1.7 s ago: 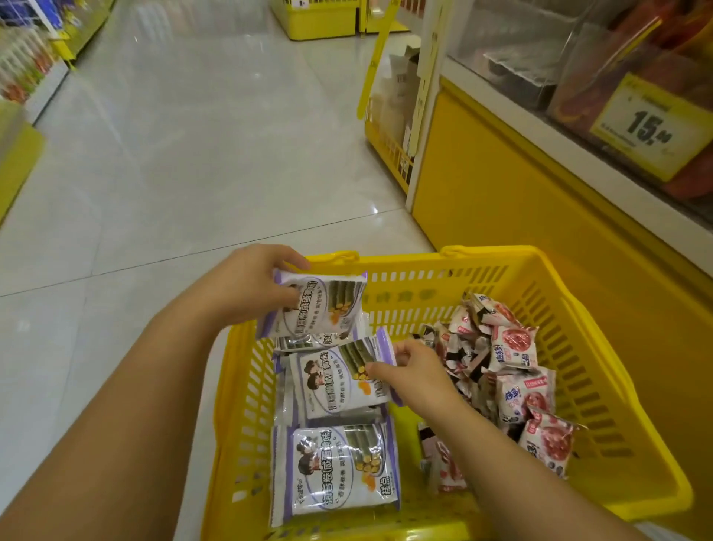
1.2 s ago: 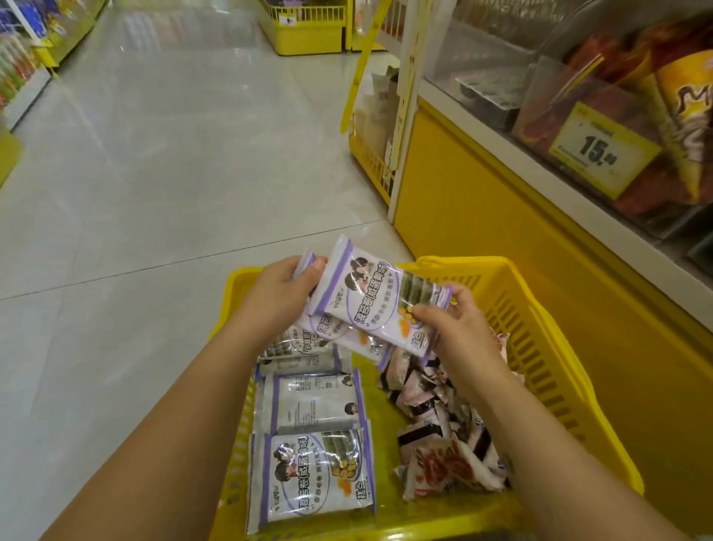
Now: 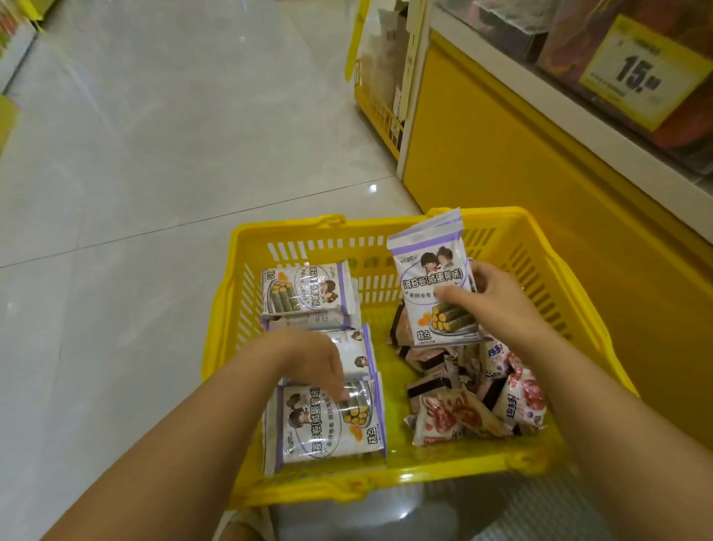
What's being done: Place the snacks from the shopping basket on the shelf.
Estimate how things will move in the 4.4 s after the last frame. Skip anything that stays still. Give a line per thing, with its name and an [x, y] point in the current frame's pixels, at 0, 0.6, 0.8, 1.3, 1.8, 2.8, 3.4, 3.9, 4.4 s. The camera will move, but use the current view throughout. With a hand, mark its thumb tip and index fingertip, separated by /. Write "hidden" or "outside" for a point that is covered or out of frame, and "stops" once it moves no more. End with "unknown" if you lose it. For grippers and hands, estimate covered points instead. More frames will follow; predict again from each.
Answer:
purple-white seaweed roll packet: [436, 286] [431, 297] [454, 278] [432, 283] [426, 287] [505, 211] hidden hidden hidden
purple-white seaweed roll packet: [427, 226] [423, 237] [456, 216] [436, 220] [428, 224] [536, 112] hidden hidden hidden
purple-white seaweed roll packet: [326, 422] [339, 429] [340, 339] [306, 287] [313, 285] [381, 208] hidden hidden hidden
left hand: [352, 395]/[339, 386] [374, 410]/[352, 393] [349, 310]/[334, 317] [296, 298]/[299, 306] [318, 286]/[309, 248] [402, 200]/[397, 185] unknown
right hand: [433, 288]/[443, 274] [428, 298]/[440, 284] [449, 278]/[464, 269] [429, 286]/[443, 275] [423, 289]/[437, 277] [505, 216]/[522, 190] unknown

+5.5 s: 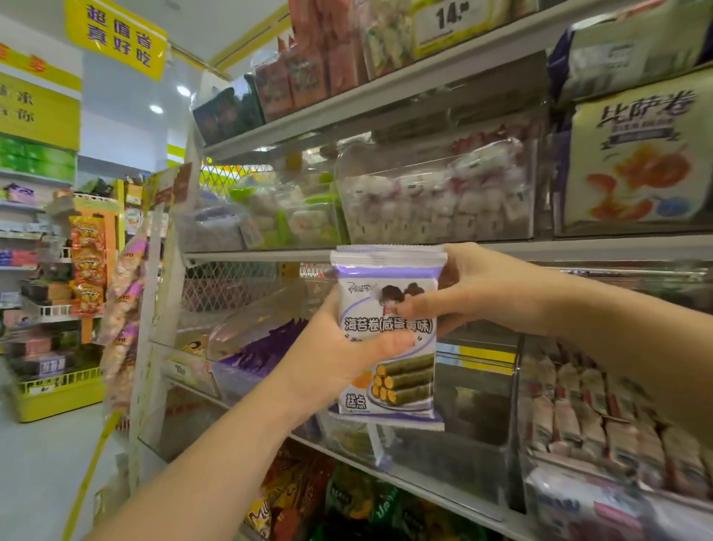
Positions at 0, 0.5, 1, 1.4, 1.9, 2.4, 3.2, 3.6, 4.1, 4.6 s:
purple-white seaweed roll packet: [389, 337] [451, 335] [433, 320] [387, 313] [391, 324] hidden hidden hidden hidden hidden
left hand: [409, 346]/[391, 290] [384, 356]/[385, 328] [369, 377]/[376, 361] [360, 381]/[369, 360] [339, 381]/[348, 347] outside outside outside outside outside
right hand: [393, 314]/[378, 289] [447, 335]/[443, 305] [429, 313]/[435, 300] [387, 317]/[390, 321] [389, 299]/[387, 289] outside outside outside outside outside

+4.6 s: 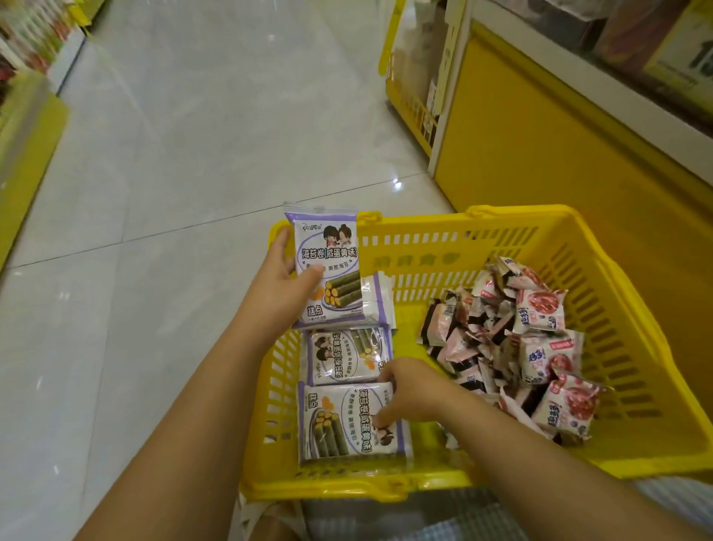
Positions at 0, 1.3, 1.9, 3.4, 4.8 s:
purple-white seaweed roll packet: [328, 265] [264, 234] [252, 229] [247, 233] [237, 233]
purple-white seaweed roll packet: [352, 422] [310, 249] [297, 249] [293, 248] [286, 248]
purple-white seaweed roll packets: [346, 355] [347, 354] [343, 357] [346, 398] [361, 348]
left hand: [317, 266]/[295, 225] [306, 246]/[276, 220] [297, 246]/[269, 222] [292, 241]/[265, 219] [289, 242]/[257, 218]
right hand: [369, 423]/[376, 379] [366, 348]/[394, 325] [346, 369]/[358, 366] [361, 416]/[362, 386] [367, 332]/[380, 307]

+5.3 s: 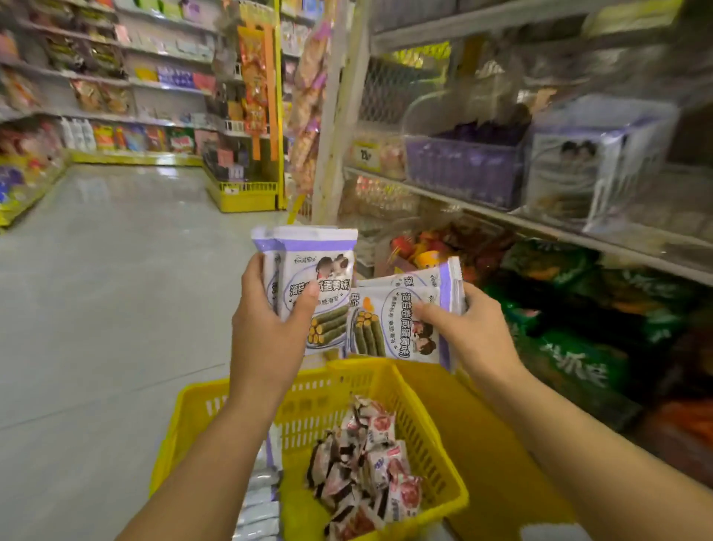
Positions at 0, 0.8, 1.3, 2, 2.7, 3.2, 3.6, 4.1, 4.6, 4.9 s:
purple-white seaweed roll packet: [269, 268] outside [527, 13] outside outside [672, 82] [663, 86] [663, 86] [663, 86] hidden
purple-white seaweed roll packet: [316, 290] [622, 60] [579, 60] outside outside [665, 93] [654, 98] [654, 98] [654, 98] hidden
purple-white seaweed roll packets: [403, 318] outside [686, 174] [686, 174] [686, 174] [686, 174] [686, 174] [658, 181] [706, 155] hidden
left hand: [310, 284]/[274, 250] outside [615, 9]/outside outside [666, 69]/[680, 52] [630, 86]/[649, 78] [629, 82]/[644, 84] [626, 97]/[643, 99] [464, 221]/[470, 216] [301, 354]/[310, 347]
right hand: [411, 304]/[420, 292] outside [649, 130]/[651, 117] outside outside [693, 86]/[681, 98] unknown

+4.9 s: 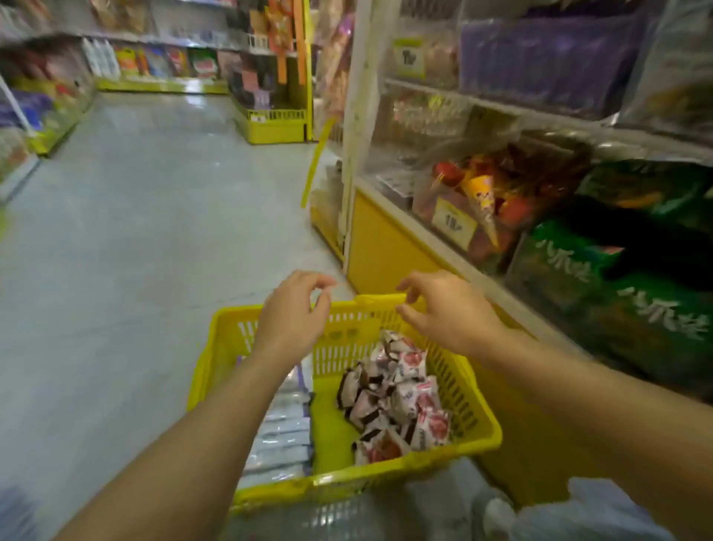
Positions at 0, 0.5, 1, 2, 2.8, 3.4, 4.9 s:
purple-white seaweed roll packets: [287, 377] [287, 377] [280, 371] [296, 329] [233, 299] [243, 288] [359, 247]
purple-white seaweed roll packets: hidden [280, 400] [280, 400] [280, 400] [272, 391] [303, 351] [437, 205]
left hand: [325, 291]/[334, 284] [280, 387]/[278, 362] [279, 384]/[279, 350] [273, 319]/[281, 316] [237, 300]/[214, 285] [245, 291]/[220, 272] [381, 216]/[385, 229]
right hand: [394, 301]/[393, 284] [315, 389]/[320, 378] [309, 365]/[298, 369] [327, 308]/[325, 304] [298, 402]/[285, 375] [316, 358]/[318, 345] [436, 230]/[448, 210]

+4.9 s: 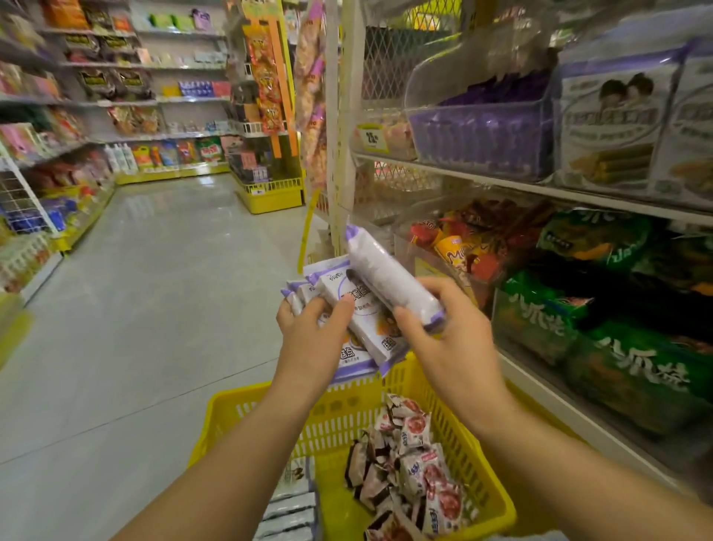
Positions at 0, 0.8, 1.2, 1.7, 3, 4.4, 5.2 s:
purple-white seaweed roll packets: [329, 329] [370, 348] [407, 333] [680, 139] outside outside outside
purple-white seaweed roll packets: [384, 292] [445, 353] [481, 352] outside outside stops
left hand: [348, 295]/[353, 306] [404, 322]/[409, 327] [458, 335]/[456, 314] outside/[711, 139] outside outside [520, 163]/[546, 134]
right hand: [396, 307]/[402, 289] [423, 348]/[402, 315] [463, 312]/[442, 287] outside outside outside [597, 92]/[573, 103]

